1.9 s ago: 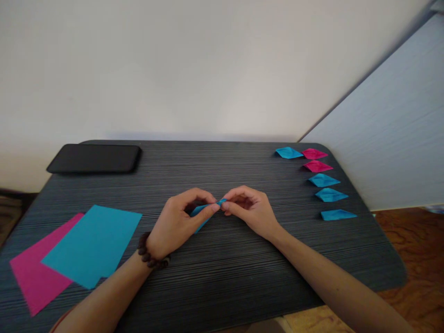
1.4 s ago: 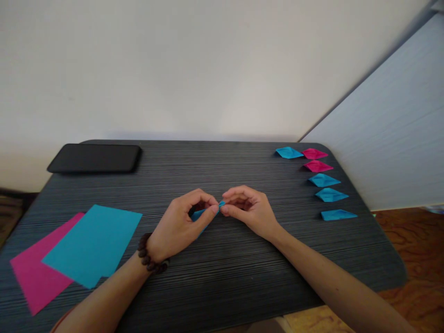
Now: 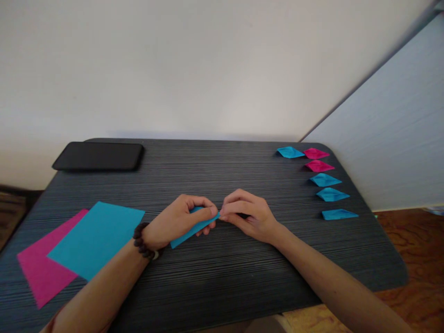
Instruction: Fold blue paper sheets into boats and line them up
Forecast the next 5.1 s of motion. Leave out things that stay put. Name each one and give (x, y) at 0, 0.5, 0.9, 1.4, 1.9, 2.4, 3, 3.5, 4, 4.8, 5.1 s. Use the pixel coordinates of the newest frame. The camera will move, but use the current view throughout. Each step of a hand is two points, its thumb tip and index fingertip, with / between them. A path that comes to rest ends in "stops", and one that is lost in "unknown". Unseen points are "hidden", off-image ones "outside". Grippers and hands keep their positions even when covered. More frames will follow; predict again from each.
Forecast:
folded blue paper: (198, 223) (198, 221) (203, 212) (203, 215) (220, 202) (227, 205) (230, 204) (232, 204) stops
left hand: (221, 211)/(217, 222) (219, 213)/(219, 222) (219, 212)/(220, 216) (221, 214)/(221, 218) (220, 209)/(219, 207) (216, 206)/(208, 201) (214, 206)/(214, 201) (213, 202)/(213, 201) (212, 202)/(213, 200) (207, 190)/(211, 194) (212, 199)/(216, 205)
right hand: (225, 219)/(220, 218) (225, 221)/(222, 218) (226, 214)/(224, 218) (229, 218)/(226, 223) (230, 207)/(227, 198) (227, 211)/(224, 206) (230, 208)/(224, 205) (228, 209)/(222, 207) (228, 208)/(223, 204) stops

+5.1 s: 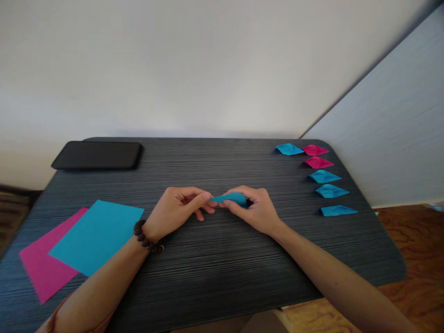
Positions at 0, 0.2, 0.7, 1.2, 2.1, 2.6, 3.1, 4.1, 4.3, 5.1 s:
folded blue paper: (231, 198) (232, 197) (231, 199) (232, 199) (230, 200) (223, 189) (217, 197) stops
left hand: (210, 196)/(215, 203) (213, 200)/(216, 203) (214, 202)/(214, 204) (214, 201)/(214, 205) (211, 202)/(211, 208) (207, 194)/(208, 193) (209, 194)/(210, 184) (214, 200)/(216, 184) stops
right hand: (226, 204)/(223, 201) (226, 203)/(225, 200) (224, 206)/(223, 200) (223, 206)/(220, 201) (223, 207)/(220, 199) (230, 197)/(228, 181) (226, 203)/(220, 190) (219, 214)/(218, 190) (221, 212)/(218, 192) (224, 208)/(217, 196)

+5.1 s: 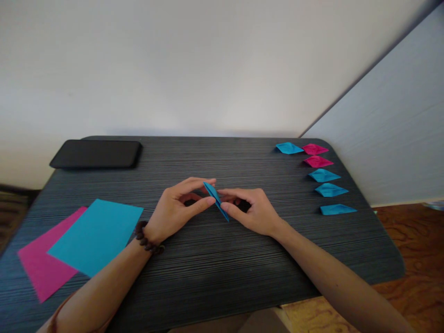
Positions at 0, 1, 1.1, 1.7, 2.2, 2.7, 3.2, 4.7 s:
right hand: (224, 207)/(216, 195) (226, 201)/(226, 202) (227, 201)/(225, 197) (225, 204)/(219, 193) (231, 201)/(218, 199) (232, 201)/(218, 198) (233, 202)/(217, 199) (225, 199)/(227, 207)

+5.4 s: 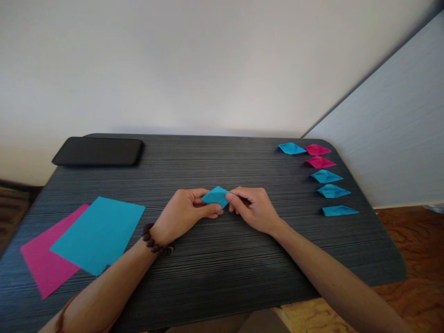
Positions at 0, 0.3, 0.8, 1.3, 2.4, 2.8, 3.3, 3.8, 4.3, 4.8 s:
folded blue paper: (216, 198) (217, 198) (219, 201) (222, 205) (218, 203) (218, 203) (219, 204) (225, 208) (223, 206) (222, 206)
left hand: (224, 208)/(224, 202) (223, 207)/(224, 203) (221, 202)/(224, 205) (220, 201)/(223, 213) (224, 207)/(223, 214) (225, 208)/(224, 214) (226, 209)/(224, 215) (223, 203)/(222, 216) (220, 198)/(222, 210) (221, 197)/(224, 197)
right hand: (228, 197)/(230, 209) (230, 199)/(234, 211) (230, 203)/(236, 213) (232, 204)/(237, 213) (225, 204)/(222, 200) (225, 202)/(225, 202) (225, 198)/(231, 191) (226, 196)/(228, 189) (227, 195)/(227, 198) (227, 197)/(227, 201)

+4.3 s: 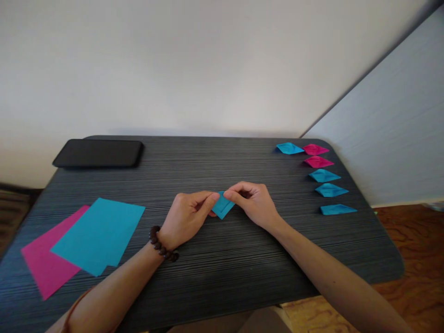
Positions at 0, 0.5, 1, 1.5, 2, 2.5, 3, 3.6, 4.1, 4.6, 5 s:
folded blue paper: (222, 205) (221, 206) (218, 197) (218, 201) (218, 198) (217, 197) (220, 207) (216, 200) (221, 202) stops
left hand: (219, 198)/(221, 210) (220, 197)/(222, 197) (224, 204)/(223, 197) (218, 195)/(223, 206) (218, 192)/(224, 199) (223, 208)/(221, 206) (220, 198)/(217, 215) (224, 212)/(221, 202) (216, 210)/(223, 203) stops
right hand: (226, 195)/(226, 197) (226, 197)/(226, 201) (228, 194)/(228, 198) (227, 195)/(226, 199) (228, 194)/(226, 201) (227, 199)/(230, 208) (226, 199)/(228, 209) (226, 196)/(226, 204) (230, 194)/(232, 199) (232, 194)/(229, 196) (237, 196)/(229, 194)

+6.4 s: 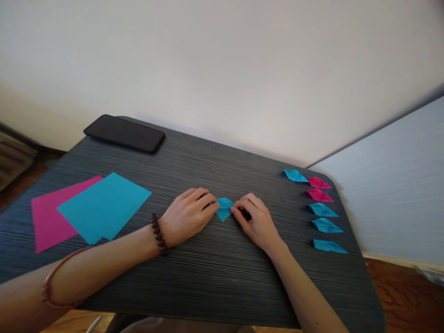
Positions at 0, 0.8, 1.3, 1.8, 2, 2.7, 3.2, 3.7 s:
right hand: (234, 210)/(233, 210) (229, 205)/(234, 211) (228, 204)/(233, 209) (228, 206)/(234, 205) (228, 206)/(235, 203) (224, 208)/(234, 203) (239, 206)/(238, 202) (237, 206)/(236, 202)

